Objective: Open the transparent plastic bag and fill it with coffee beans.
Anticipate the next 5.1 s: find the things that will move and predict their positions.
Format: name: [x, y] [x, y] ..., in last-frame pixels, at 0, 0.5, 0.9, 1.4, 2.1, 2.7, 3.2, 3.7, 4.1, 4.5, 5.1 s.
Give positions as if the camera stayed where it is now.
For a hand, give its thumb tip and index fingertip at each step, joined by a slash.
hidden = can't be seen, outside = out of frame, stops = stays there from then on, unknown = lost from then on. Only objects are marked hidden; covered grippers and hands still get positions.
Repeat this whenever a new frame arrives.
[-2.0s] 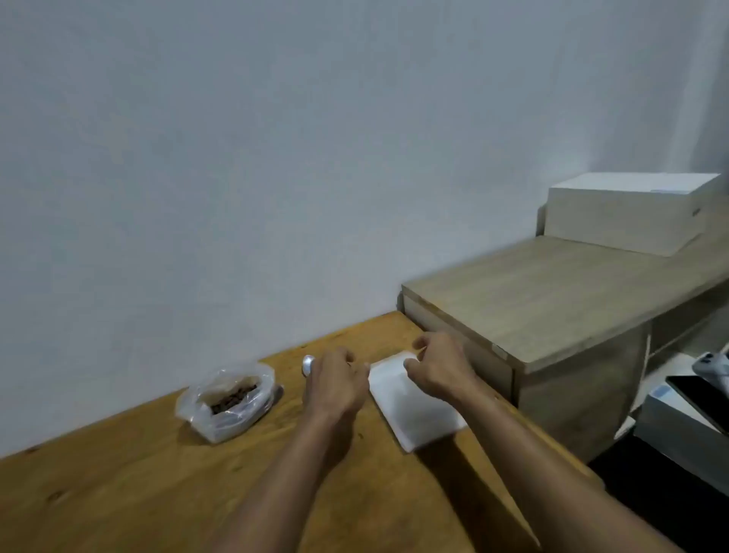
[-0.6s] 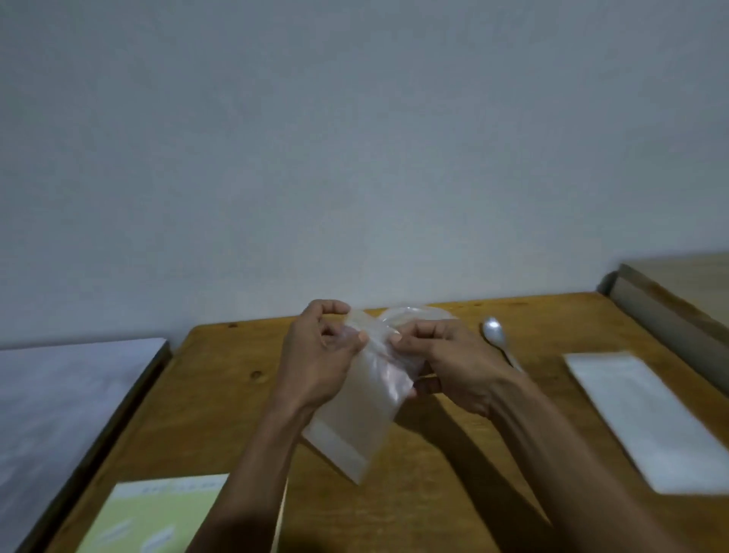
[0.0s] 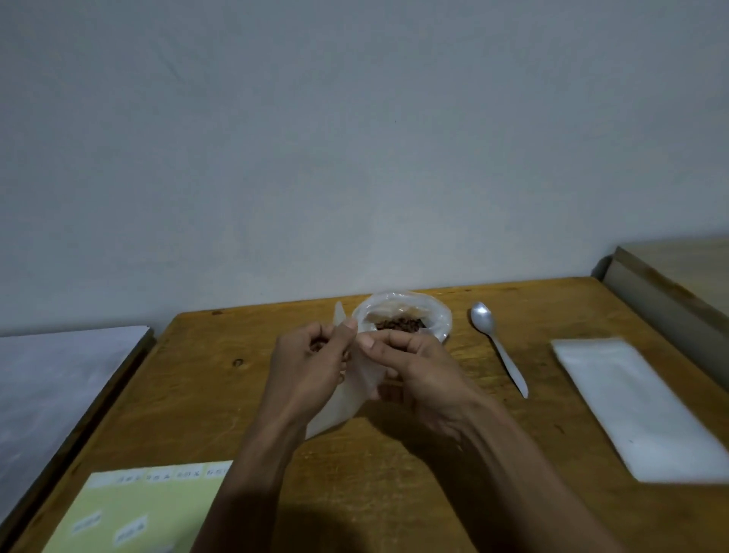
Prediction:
transparent zip bag: [347, 388] [353, 404] [351, 392] [352, 386] [351, 390] [351, 397] [365, 351] [349, 372] [355, 384] [357, 368] [352, 354]
metal spoon: [498, 344] [498, 344] [498, 344] [498, 344] [498, 344] [498, 344] [498, 344] [498, 344] [498, 344] [496, 319] [494, 274]
left hand: [352, 316]/[358, 344] [354, 338]/[356, 363] [357, 334]/[355, 360] [355, 334]/[356, 356] [349, 336]/[359, 355] [353, 348]/[352, 365] [366, 352]/[359, 387] [390, 416]/[347, 298] [398, 436]/[377, 328] [393, 395]/[362, 328] [391, 375]/[339, 306]
right hand: [359, 341]/[348, 346] [362, 356]/[344, 359] [356, 356]/[339, 356] [358, 353]/[338, 351] [360, 351]/[349, 357] [358, 351]/[350, 364] [393, 330]/[385, 349] [377, 343]/[356, 337] [373, 391]/[345, 369] [418, 327]/[419, 333] [508, 281]/[504, 288]

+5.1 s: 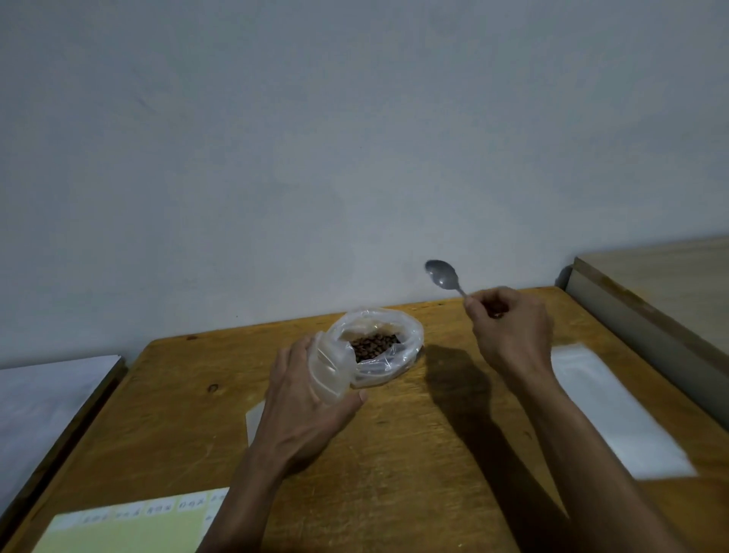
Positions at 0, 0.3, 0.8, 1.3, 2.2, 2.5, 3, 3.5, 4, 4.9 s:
transparent zip bag: [326, 374] [331, 373] [338, 368] [334, 365] [335, 367] [339, 368] [337, 364] [338, 371] [334, 369] [317, 349]
metal spoon: [459, 290] [407, 317] [412, 342] [408, 316] [413, 335] [411, 329] [403, 324] [412, 337] [371, 328] [407, 341]
left hand: [365, 393]/[313, 327] [368, 393]/[320, 330] [376, 388]/[331, 325] [373, 376]/[328, 332] [370, 379]/[332, 337] [374, 379]/[332, 335] [374, 378]/[330, 335] [375, 385]/[331, 337] [371, 377]/[333, 338] [367, 359]/[302, 308]
right hand: [472, 296]/[469, 302] [418, 310]/[415, 306] [430, 322]/[420, 341] [434, 299]/[427, 310] [435, 323]/[428, 332] [433, 309]/[425, 319] [413, 311]/[404, 314] [436, 323]/[425, 340] [379, 308]/[371, 323] [425, 327]/[422, 328]

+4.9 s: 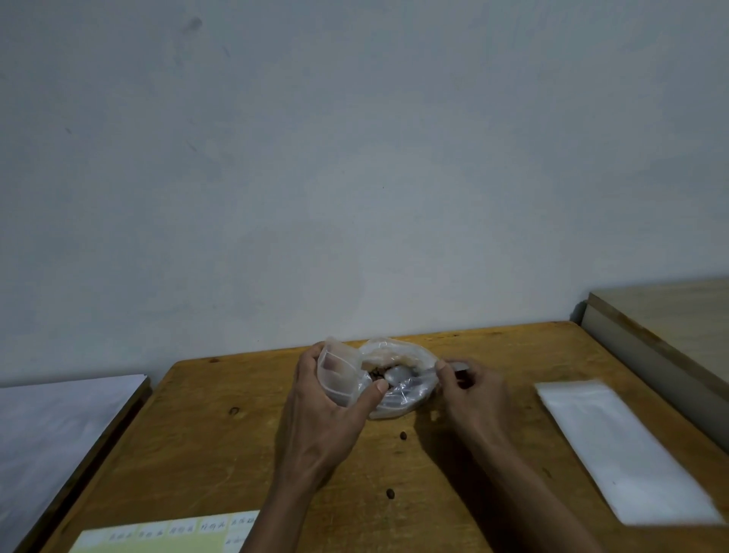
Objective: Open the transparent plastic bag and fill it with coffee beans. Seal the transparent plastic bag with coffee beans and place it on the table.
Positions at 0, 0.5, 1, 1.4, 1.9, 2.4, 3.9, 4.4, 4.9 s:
transparent zip bag: [341, 376] [341, 371] [353, 394] [352, 414] [345, 443] outside hidden [327, 540] [327, 540]
transparent zip bag: hidden hidden hidden hidden hidden [620, 479] [616, 431] [448, 444] [350, 405]
metal spoon: [424, 372] hidden hidden hidden hidden [439, 373] stops
left hand: [388, 387]/[327, 337] [397, 399]/[321, 323] [352, 359]/[335, 345] [334, 356]/[337, 356] [336, 377]/[338, 378] [281, 503]/[260, 524] [583, 409]/[545, 385] [446, 378]/[436, 385] [349, 355]/[347, 378]
right hand: [443, 359]/[440, 359] [339, 352]/[352, 368] [372, 303]/[371, 339] [359, 363]/[362, 350] [365, 371]/[358, 382] [326, 505]/[333, 511] [630, 400]/[639, 379] [470, 374]/[466, 368] [354, 391]/[351, 377]

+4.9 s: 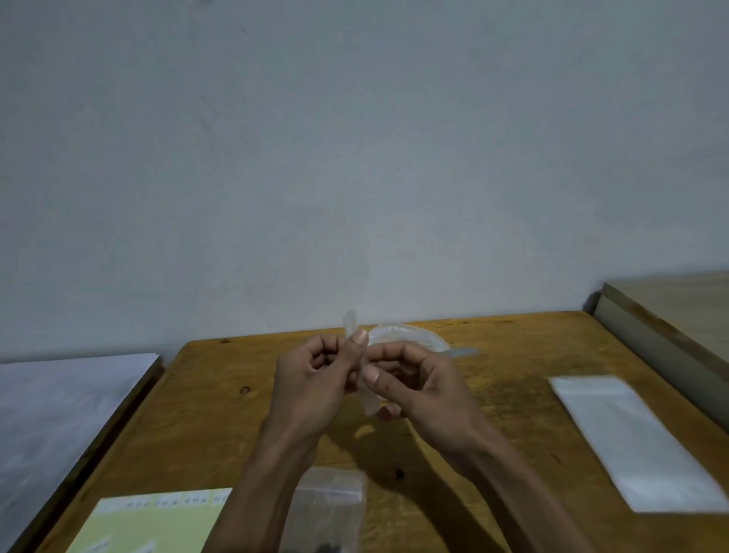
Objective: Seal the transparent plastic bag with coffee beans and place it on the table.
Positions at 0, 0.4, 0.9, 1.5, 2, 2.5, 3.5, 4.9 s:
transparent zip bag: [364, 382] [388, 384] [401, 367] [399, 385] [399, 390] [378, 378] [371, 393] [366, 371]
metal spoon: [456, 353] [456, 353] hidden hidden hidden hidden [441, 361] [436, 328]
left hand: [361, 336]/[359, 358] [384, 331]/[383, 366] [396, 344]/[375, 375] [419, 425]/[397, 329] [414, 431]/[393, 336] [395, 407]/[372, 328] [394, 429]/[369, 349] [391, 395]/[366, 328]
right hand: [366, 370]/[363, 357] [385, 351]/[374, 366] [412, 333]/[404, 343] [398, 365]/[392, 354] [404, 361]/[408, 387] [404, 350]/[407, 337] [454, 335]/[451, 332] [476, 302]/[461, 319]

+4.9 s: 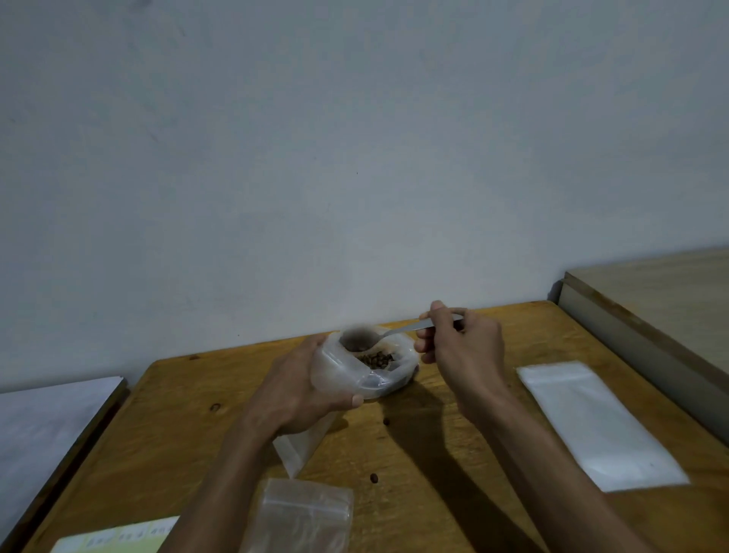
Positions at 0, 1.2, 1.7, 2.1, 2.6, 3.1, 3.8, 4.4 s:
transparent zip bag: [330, 379] [337, 381] [335, 380] [333, 380] [320, 378] [310, 364] [341, 364] [349, 393]
metal spoon: [401, 330] [412, 356] [407, 349] [406, 362] [371, 326] [406, 362] stops
left hand: [361, 400]/[335, 334] [370, 412]/[336, 342] [362, 404]/[328, 330] [363, 407]/[330, 334] [352, 388]/[309, 329] [345, 370]/[293, 314] [299, 322]/[304, 334] [333, 346]/[337, 348]
right hand: [439, 300]/[425, 318] [442, 331]/[429, 345] [422, 335]/[413, 342] [431, 343]/[418, 360] [396, 295]/[386, 313] [407, 338]/[415, 341] [362, 310]/[366, 317] [343, 345]/[346, 345]

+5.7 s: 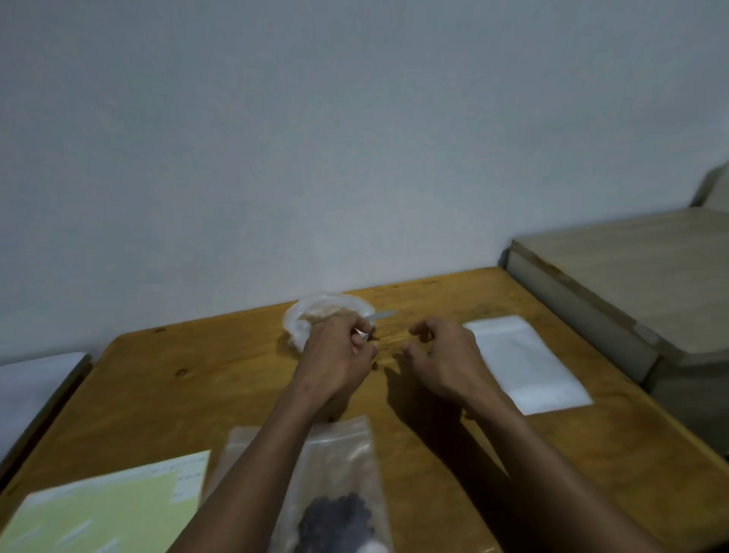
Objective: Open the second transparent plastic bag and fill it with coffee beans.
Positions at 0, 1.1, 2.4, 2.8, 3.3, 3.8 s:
transparent zip bag: [527, 365] [404, 350] [297, 305] [273, 298] [292, 312] [263, 343]
left hand: [374, 342]/[370, 332] [403, 294]/[395, 313] [286, 285]/[280, 319] [320, 317]/[273, 256] [323, 347]/[298, 273] [295, 371]/[269, 307]
right hand: [402, 342]/[410, 326] [433, 294]/[436, 280] [319, 280]/[316, 296] [319, 285]/[312, 297] [312, 307]/[304, 292] [349, 319]/[380, 295]

